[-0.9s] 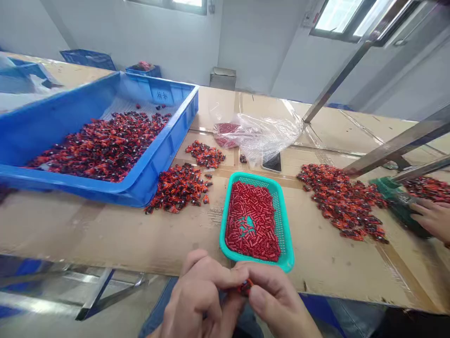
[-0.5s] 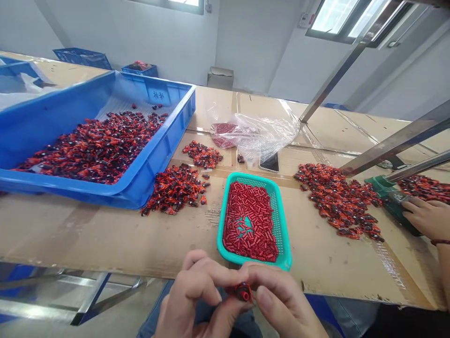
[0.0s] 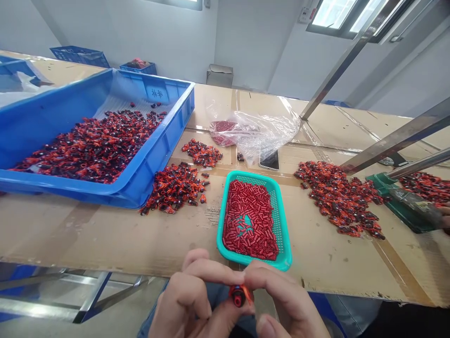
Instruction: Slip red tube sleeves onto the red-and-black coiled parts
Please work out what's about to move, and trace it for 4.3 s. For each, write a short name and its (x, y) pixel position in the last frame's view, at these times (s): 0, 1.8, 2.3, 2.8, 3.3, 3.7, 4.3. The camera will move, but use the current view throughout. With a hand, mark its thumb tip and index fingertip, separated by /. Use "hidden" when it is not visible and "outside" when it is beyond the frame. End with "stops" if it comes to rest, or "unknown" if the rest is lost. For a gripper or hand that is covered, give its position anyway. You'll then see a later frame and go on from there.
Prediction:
left hand: (235, 290)/(209, 319) (192, 174)/(191, 178) (209, 165)/(208, 159) (213, 184)/(211, 178) (195, 165)/(192, 157) (204, 163)/(202, 156) (221, 196)/(214, 211)

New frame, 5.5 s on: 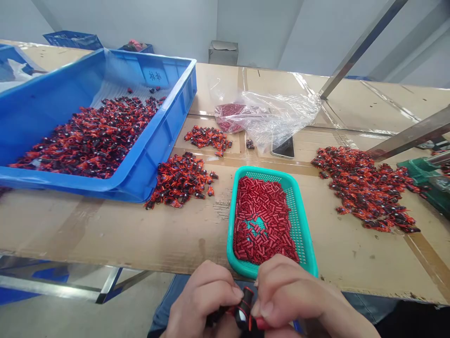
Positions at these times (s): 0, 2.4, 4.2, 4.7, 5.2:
red-and-black coiled part: hidden (256, 316) (248, 287) (303, 237) (332, 211)

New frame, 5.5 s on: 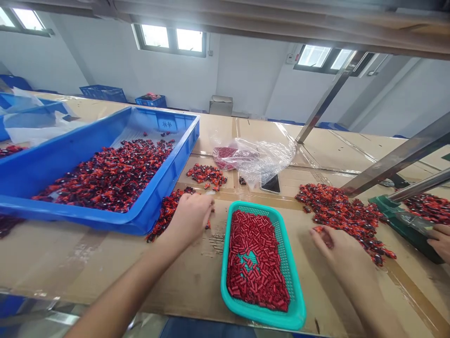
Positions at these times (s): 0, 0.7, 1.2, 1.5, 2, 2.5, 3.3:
red-and-black coiled part: hidden (223, 219) (218, 291) (225, 301) (224, 286) (224, 262) hidden
left hand: (212, 205)/(212, 208) (223, 220)/(225, 216) (225, 288)/(214, 292) (228, 292)/(222, 297) (229, 284)/(221, 285) (224, 259)/(224, 257) (206, 188)/(203, 182)
right hand: (310, 228)/(316, 232) (258, 251)/(252, 255) (257, 256)/(260, 272) (254, 259)/(251, 262) (256, 259)/(251, 258) (252, 286)/(246, 285) (257, 275)/(253, 276)

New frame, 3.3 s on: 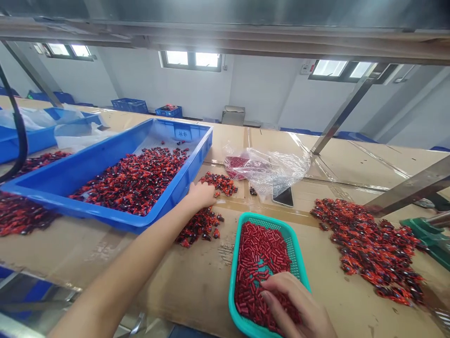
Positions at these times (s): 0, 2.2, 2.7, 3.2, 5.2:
red-and-black coiled part: hidden (237, 335) outside outside hidden
left hand: (218, 196)/(215, 189) (232, 317)/(228, 307) outside/(228, 324) (242, 325)/(234, 307) unknown
right hand: (268, 292)/(263, 293) outside outside/(237, 331) (292, 335)/(274, 296) outside

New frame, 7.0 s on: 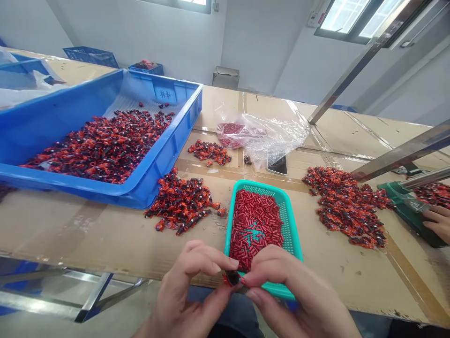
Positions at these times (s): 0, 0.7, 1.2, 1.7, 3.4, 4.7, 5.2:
red-and-black coiled part: (231, 277) (238, 289) outside (250, 294) (233, 283) (304, 228) hidden
red tube sleeve: (244, 281) hidden hidden (256, 295) hidden hidden hidden
left hand: (222, 274)/(219, 278) (225, 279)/(223, 314) unknown
right hand: (252, 284)/(248, 286) (247, 290)/(246, 294) outside (257, 294)/(258, 294) unknown

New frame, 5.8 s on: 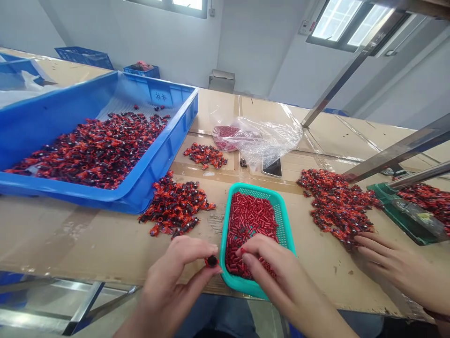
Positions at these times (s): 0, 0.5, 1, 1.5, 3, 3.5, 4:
left hand: (214, 261)/(216, 252) (213, 291)/(216, 319) (248, 296)/(264, 303) (242, 224)/(250, 228) unknown
right hand: (245, 255)/(241, 265) (239, 285)/(248, 311) (257, 315)/(243, 318) (319, 206)/(323, 210) outside (303, 226)/(303, 222) (260, 247)/(256, 243)

